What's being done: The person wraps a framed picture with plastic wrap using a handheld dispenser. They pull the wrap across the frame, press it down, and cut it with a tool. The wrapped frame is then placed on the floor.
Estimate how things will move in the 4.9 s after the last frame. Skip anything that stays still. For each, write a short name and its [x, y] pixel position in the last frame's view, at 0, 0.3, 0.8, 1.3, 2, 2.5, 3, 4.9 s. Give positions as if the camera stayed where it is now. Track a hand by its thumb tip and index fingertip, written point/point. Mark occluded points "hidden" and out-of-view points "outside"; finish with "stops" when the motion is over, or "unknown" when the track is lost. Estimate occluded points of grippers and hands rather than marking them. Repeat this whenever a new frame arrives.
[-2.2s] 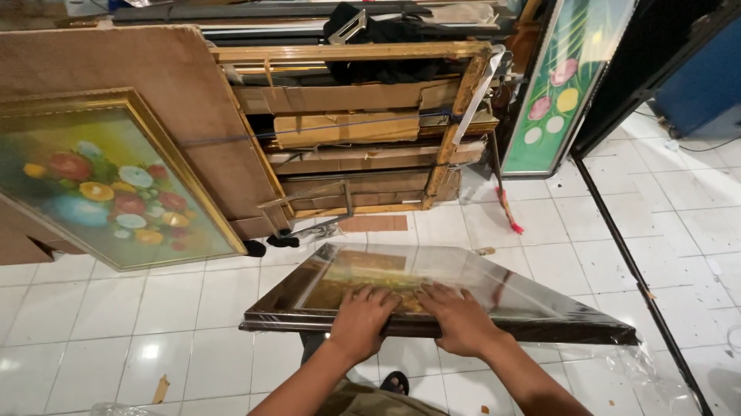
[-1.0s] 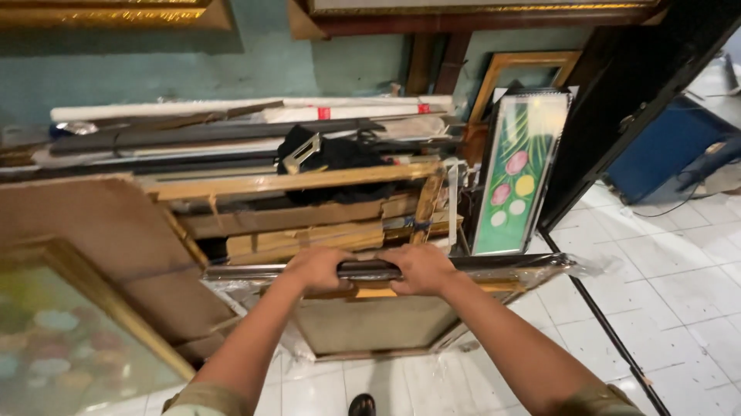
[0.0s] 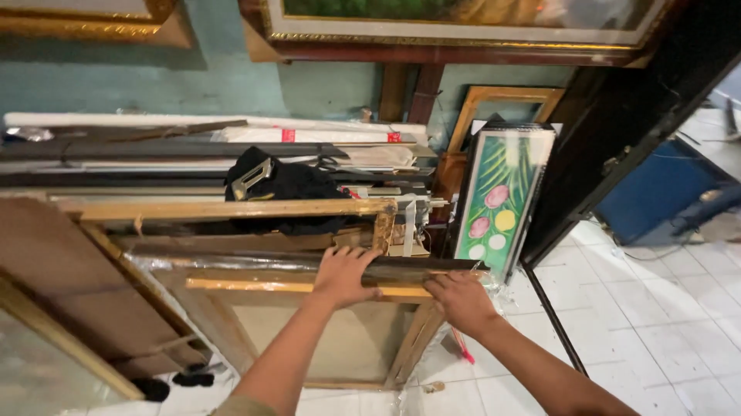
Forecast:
left hand: [385, 292]/[380, 253] [374, 283]/[378, 259] [374, 284]/[374, 282] [371, 290]/[374, 289] [375, 279]/[374, 282] [367, 275]/[370, 279] [376, 278]/[368, 276] unknown
right hand: [434, 303]/[427, 287] [406, 291]/[402, 271] [413, 283]/[408, 281] [401, 292]/[395, 279] [410, 282]/[406, 279] [395, 286]/[403, 282] [392, 279]/[399, 277] [235, 184]/[249, 173]

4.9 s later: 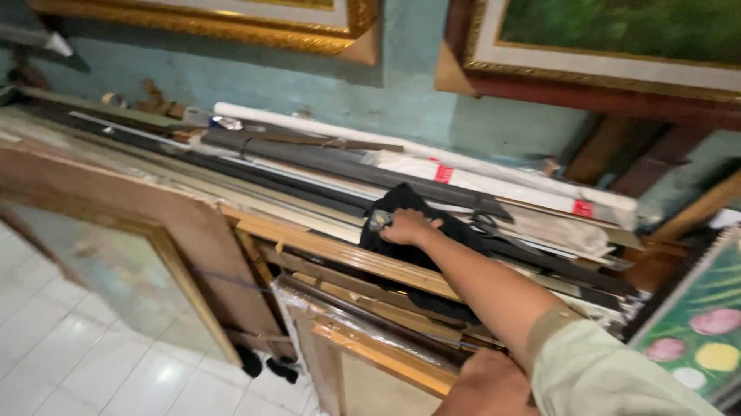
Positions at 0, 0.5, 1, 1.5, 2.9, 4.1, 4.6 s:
metal staple gun with yellow and black handle: [383, 222] [621, 354] outside outside outside [502, 283] [515, 287]
right hand: [380, 236]/[397, 221] [579, 360]/[579, 347] outside outside outside [487, 308]/[502, 274] [543, 326]/[546, 293]

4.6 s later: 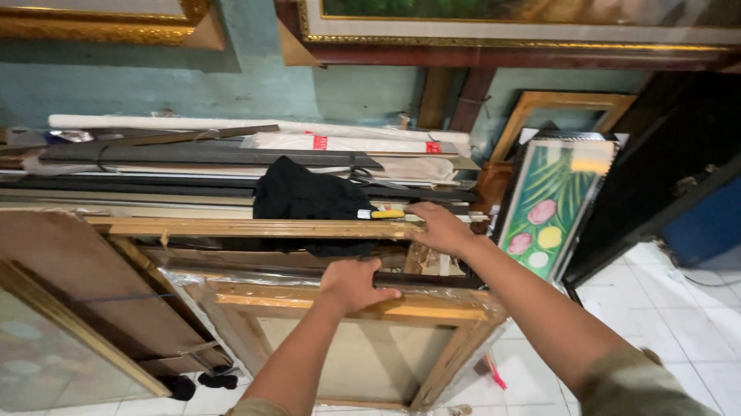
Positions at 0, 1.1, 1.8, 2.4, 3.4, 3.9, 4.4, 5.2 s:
plastic-wrapped framed picture: [347, 344] [340, 362] [358, 355] [357, 355] [367, 343] [358, 357] [357, 367] [334, 355]
metal staple gun with yellow and black handle: [382, 215] [382, 215] [382, 215] [382, 215] [382, 215] [382, 215] [382, 215] [363, 209]
left hand: [401, 293]/[373, 277] [418, 321]/[404, 286] [468, 298]/[465, 295] [473, 297]/[461, 293] [475, 291]/[472, 296] [501, 310]/[473, 279] [502, 331]/[462, 313] [496, 344]/[474, 327]
right hand: [405, 235]/[406, 212] [525, 354]/[545, 369] [514, 301]/[505, 297] [491, 301]/[499, 294] [503, 301]/[499, 298] [508, 315]/[503, 314] [501, 321]/[506, 316] [359, 225]/[375, 207]

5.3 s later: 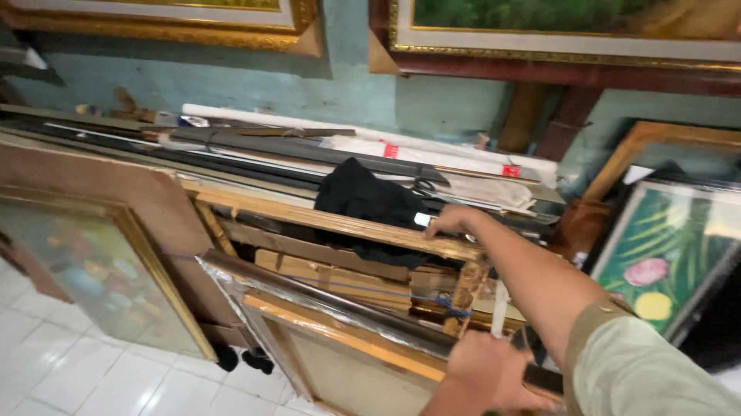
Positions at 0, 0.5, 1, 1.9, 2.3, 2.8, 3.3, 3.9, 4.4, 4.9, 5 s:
plastic-wrapped framed picture: [359, 358] [367, 354] [371, 349] [372, 362] [370, 361] [364, 365] [373, 362] [372, 368] [372, 355] [374, 362] [373, 365]
metal staple gun with yellow and black handle: [428, 221] [558, 261] [583, 410] outside [546, 392] [534, 384] [566, 403] [485, 259] [450, 232] [470, 238] [470, 238]
left hand: [558, 407]/[519, 379] [570, 372]/[523, 343] [556, 364]/[527, 345] [517, 346]/[495, 328] [512, 342]/[494, 326] [514, 350]/[494, 340] [516, 356]/[491, 338] [554, 391]/[520, 353] [554, 378]/[518, 344] [541, 367]/[514, 347] [541, 366]/[522, 350]
right hand: [425, 236]/[441, 229] [549, 288]/[559, 268] outside/[594, 413] outside [522, 415]/[555, 396] [509, 397]/[548, 391] outside/[576, 410] [476, 284]/[494, 257] [448, 233]/[451, 226] [611, 352]/[626, 342] [620, 374]/[638, 376]

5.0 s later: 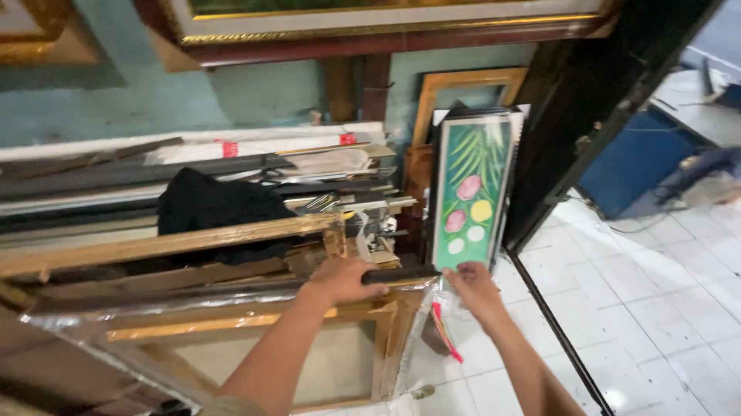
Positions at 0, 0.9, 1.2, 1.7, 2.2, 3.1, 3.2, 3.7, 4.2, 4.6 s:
plastic-wrapped framed picture: [255, 352] [257, 363] [261, 370] [251, 359] [269, 329] [268, 327] [270, 329] [261, 336] [259, 343] [267, 346]
metal staple gun with yellow and black handle: [318, 206] [318, 206] [318, 206] [318, 206] [311, 207] [454, 279] [439, 306] [425, 312] [418, 306] [402, 308]
left hand: [386, 287]/[376, 282] [424, 288]/[400, 283] [431, 295]/[410, 268] [430, 288]/[399, 277] [433, 283]/[403, 279] [428, 275]/[401, 257] [428, 274]/[403, 249] [425, 279]/[402, 254] [418, 276]/[398, 274] [412, 296]/[400, 282]
right hand: [440, 268]/[456, 264] [438, 294]/[438, 290] [437, 294]/[440, 290] [414, 227]/[409, 215] [348, 223]/[312, 206] [455, 288]/[451, 275] [454, 293]/[437, 290] [452, 303]/[417, 301] [443, 290]/[417, 304] [381, 318]/[405, 293]

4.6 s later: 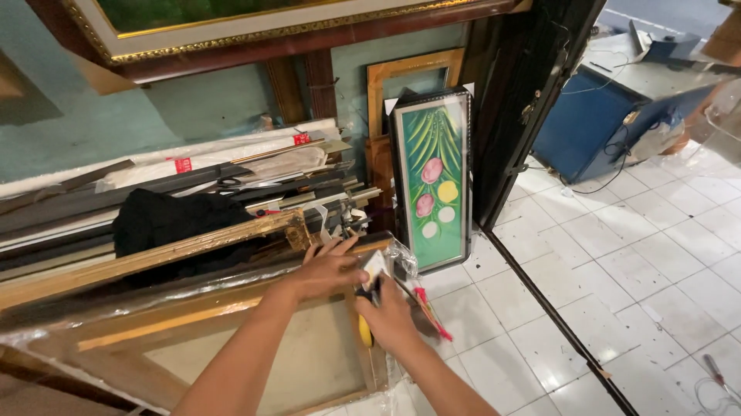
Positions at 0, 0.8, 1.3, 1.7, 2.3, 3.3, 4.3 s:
plastic-wrapped framed picture: [237, 341] [224, 346] [222, 348] [223, 344] [232, 345] [244, 357] [234, 364]
metal staple gun with yellow and black handle: [370, 287] [353, 274] [351, 277] [348, 264] [412, 291] [400, 273] [397, 279]
left hand: [373, 270]/[365, 262] [349, 248]/[352, 236] [346, 247]/[351, 249] [352, 240]/[353, 232] [394, 262]/[367, 245] [374, 256]/[367, 259] [365, 266]/[374, 265]
right hand: [350, 298]/[374, 273] [391, 261]/[390, 263] [371, 261]/[362, 276] [344, 277]/[364, 271] [410, 315]/[412, 296] [396, 289]/[414, 273] [408, 300]/[405, 273]

